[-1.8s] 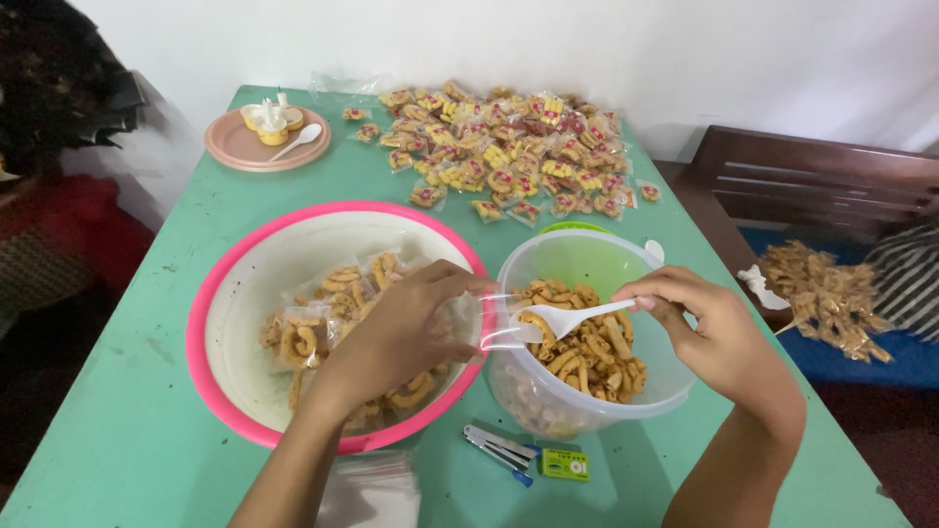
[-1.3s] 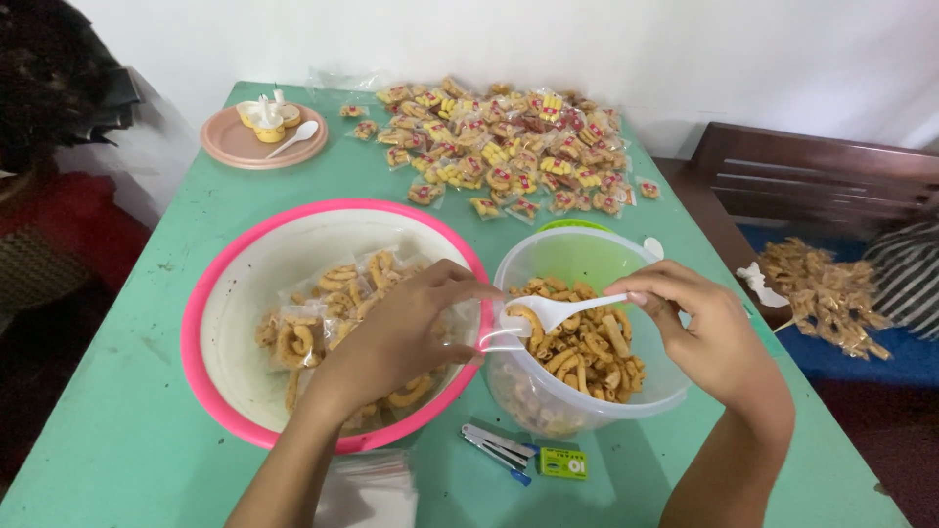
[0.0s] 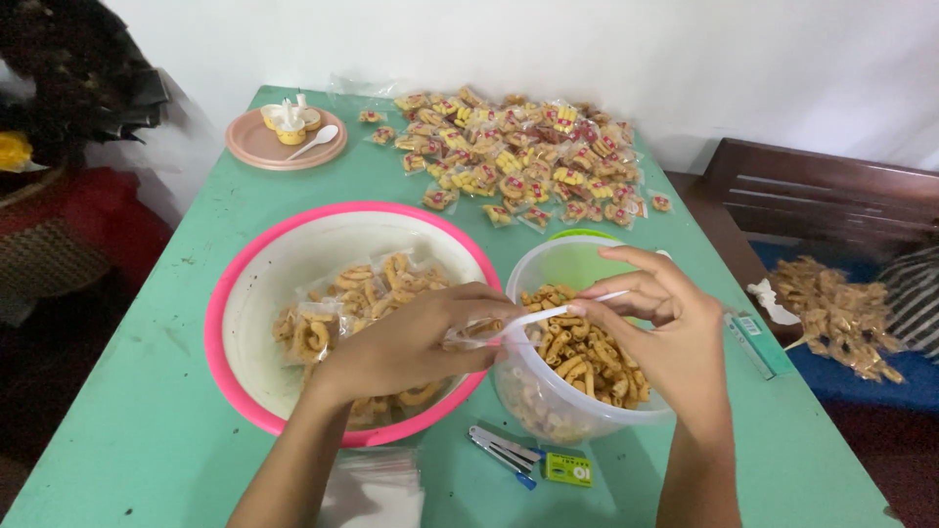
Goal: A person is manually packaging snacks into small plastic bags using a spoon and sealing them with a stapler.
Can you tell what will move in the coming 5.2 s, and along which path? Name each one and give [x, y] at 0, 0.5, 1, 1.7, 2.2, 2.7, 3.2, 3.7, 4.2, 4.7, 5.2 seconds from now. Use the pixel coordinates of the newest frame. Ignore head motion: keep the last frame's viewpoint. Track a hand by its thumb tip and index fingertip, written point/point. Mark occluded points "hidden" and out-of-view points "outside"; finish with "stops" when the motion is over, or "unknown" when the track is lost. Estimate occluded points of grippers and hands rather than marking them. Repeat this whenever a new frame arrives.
white plastic spoon: [546, 312] [577, 321] [601, 294] [607, 304] [606, 326] [597, 322] [599, 309] [614, 304] [660, 283] [599, 309] [581, 345]
small clear plastic snack bag: [483, 330] [507, 331] [502, 319] [537, 337] [535, 349] [536, 355] [518, 325] [515, 328] [524, 309] stops
left hand: [506, 354]/[543, 320] [526, 346]/[527, 351] [519, 332]/[547, 318] [532, 332]/[564, 316] [540, 357]/[574, 332] [543, 356]/[568, 341] [526, 347]/[553, 301] [523, 365]/[554, 296] [511, 342]/[540, 277] [512, 336]/[529, 294] [517, 342]/[531, 293]
right hand: [574, 313]/[597, 255] [638, 292]/[661, 245] [670, 265]/[712, 228] [697, 264]/[710, 256] [661, 274]/[667, 273] [639, 277]/[642, 266] [690, 270]/[708, 274] [717, 258]/[735, 264] [774, 254]/[794, 255] [645, 284]/[643, 279] [612, 328]/[596, 334]

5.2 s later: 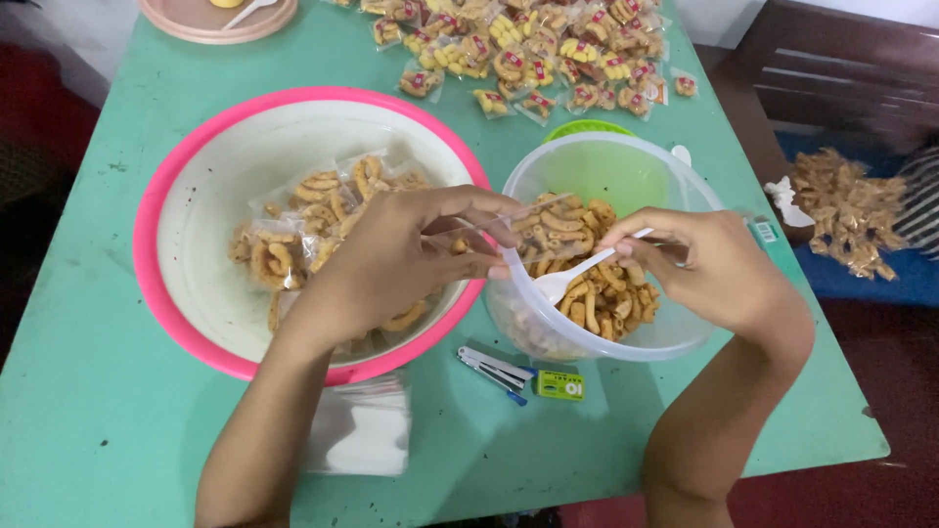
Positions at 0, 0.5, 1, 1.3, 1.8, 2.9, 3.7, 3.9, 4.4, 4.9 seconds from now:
white plastic spoon: [582, 265] [592, 277] [588, 273] [591, 277] [598, 262] [613, 234] [658, 204] [656, 206] [641, 217] [625, 213]
small clear plastic snack bag: [511, 235] [511, 233] [502, 234] [502, 230] [496, 234] [499, 227] [500, 244] [495, 249] [514, 273] [520, 275]
left hand: [507, 274]/[527, 211] [506, 270]/[530, 212] [507, 269]/[528, 212] [505, 271]/[527, 213] [500, 265]/[518, 210] [498, 260]/[516, 208] [497, 268]/[501, 229] [496, 270]/[510, 233] [498, 295]/[522, 254] [512, 299]/[518, 248]
right hand: [621, 246]/[601, 252] [621, 244]/[598, 241] [626, 239]/[599, 240] [623, 244]/[597, 241] [638, 214]/[622, 211] [665, 184]/[664, 171] [725, 164]/[739, 141] [719, 165]/[732, 142] [708, 167]/[721, 151] [712, 166]/[730, 154]

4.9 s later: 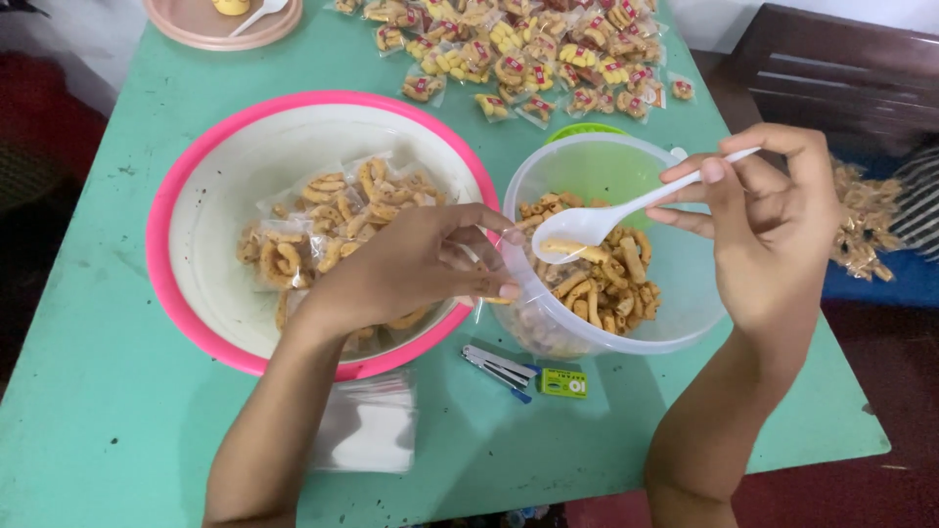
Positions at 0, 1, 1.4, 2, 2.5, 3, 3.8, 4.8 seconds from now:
white plastic spoon: [627, 208] [638, 212] [712, 194] [621, 201] [577, 238] [568, 275] hidden hidden
small clear plastic snack bag: [525, 270] [536, 258] [534, 245] [522, 207] [515, 215] [497, 202] [536, 219] [544, 241]
left hand: [518, 293]/[523, 244] [528, 286]/[537, 267] [524, 279]/[532, 259] [522, 248]/[525, 230] [527, 245]/[510, 250] [522, 216]/[486, 241] [563, 230]/[564, 213] [566, 245]/[570, 226]
right hand: [710, 162]/[728, 150] [784, 211]/[828, 192] [911, 228]/[886, 196] [685, 178]/[688, 161] [591, 238]/[568, 237] [587, 304]/[550, 282] [532, 268]/[578, 195] [526, 283]/[564, 201]

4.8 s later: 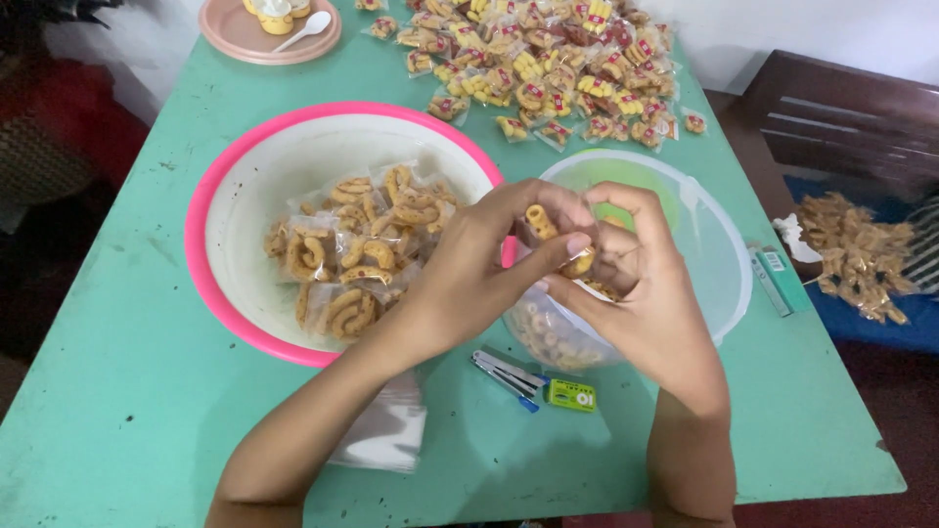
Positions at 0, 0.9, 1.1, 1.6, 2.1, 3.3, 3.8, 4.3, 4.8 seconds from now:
small clear plastic snack bag: [562, 239] [577, 229] [554, 234] [559, 254] [543, 262] [556, 245] [544, 234] [556, 223] [576, 196]
left hand: [584, 239]/[587, 224] [580, 246]/[568, 180] [557, 214]/[560, 186] [567, 240]/[586, 217] [568, 236]/[565, 206] [571, 238]/[542, 76] [548, 217]/[527, 79] [559, 220]/[560, 142] [567, 225]/[572, 185]
right hand: [542, 280]/[582, 204] [550, 260]/[570, 178] [544, 278]/[563, 225] [553, 275]/[570, 242] [544, 274]/[553, 236] [566, 245]/[584, 229] [577, 236]/[585, 202] [581, 231]/[610, 178] [650, 228]/[637, 173]

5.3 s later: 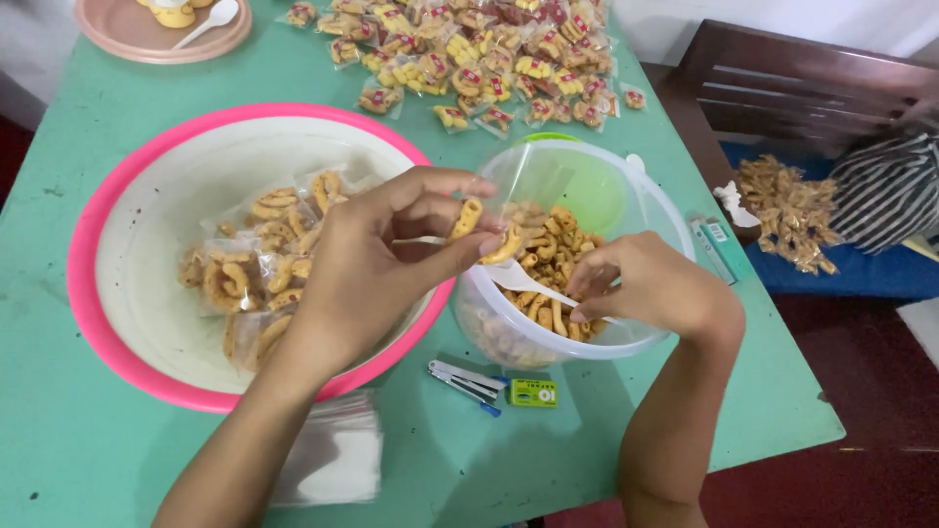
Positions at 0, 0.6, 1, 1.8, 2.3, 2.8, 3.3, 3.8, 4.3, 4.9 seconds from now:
white plastic spoon: [543, 290] [555, 255] [605, 216] [593, 254] [588, 254] [598, 241] [587, 234] [555, 257] [547, 281] [540, 277]
left hand: [497, 237]/[498, 194] [487, 235]/[487, 192] [486, 235]/[487, 193] [486, 239]/[488, 199] [485, 238]/[484, 196] [489, 237]/[492, 199] [489, 239]/[494, 203] [487, 241]/[490, 203] [485, 239]/[490, 203] [471, 255]/[472, 201]
right hand: [576, 317]/[573, 304] [593, 253]/[580, 251] [633, 208]/[629, 200] [621, 267]/[616, 277] [642, 255]/[614, 255] [641, 243]/[624, 248] [621, 235]/[603, 239] [587, 253]/[579, 255] [571, 274]/[561, 277] [568, 270]/[556, 272]

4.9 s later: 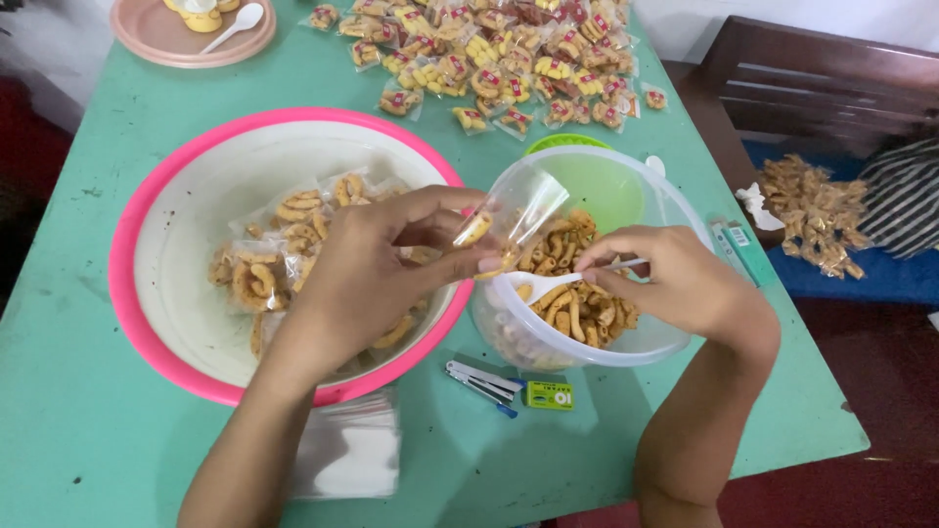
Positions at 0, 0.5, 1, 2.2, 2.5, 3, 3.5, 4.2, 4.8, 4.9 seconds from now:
white plastic spoon: [558, 280] [614, 260] [625, 262] [570, 245] [566, 258] [553, 271] [644, 203] [562, 267] [590, 325] [590, 325]
small clear plastic snack bag: [506, 220] [482, 273] [471, 319] [487, 284] [478, 287] [479, 291] [473, 264] [477, 241] [518, 265] [530, 259]
left hand: [491, 261]/[493, 207] [458, 286]/[465, 292] [462, 339]/[455, 323] [467, 311]/[464, 299] [465, 313]/[465, 297] [472, 305]/[482, 288] [472, 272]/[450, 286] [484, 250]/[473, 255] [526, 298]/[525, 239] [528, 292]/[529, 246]
right hand: [586, 274]/[574, 276] [653, 267]/[640, 262] [672, 268]/[655, 258] [677, 213]/[639, 234] [675, 212]/[620, 248] [645, 217]/[602, 256] [754, 201]/[712, 213] [572, 273]/[596, 307] [542, 264]/[560, 218] [547, 265]/[560, 231]

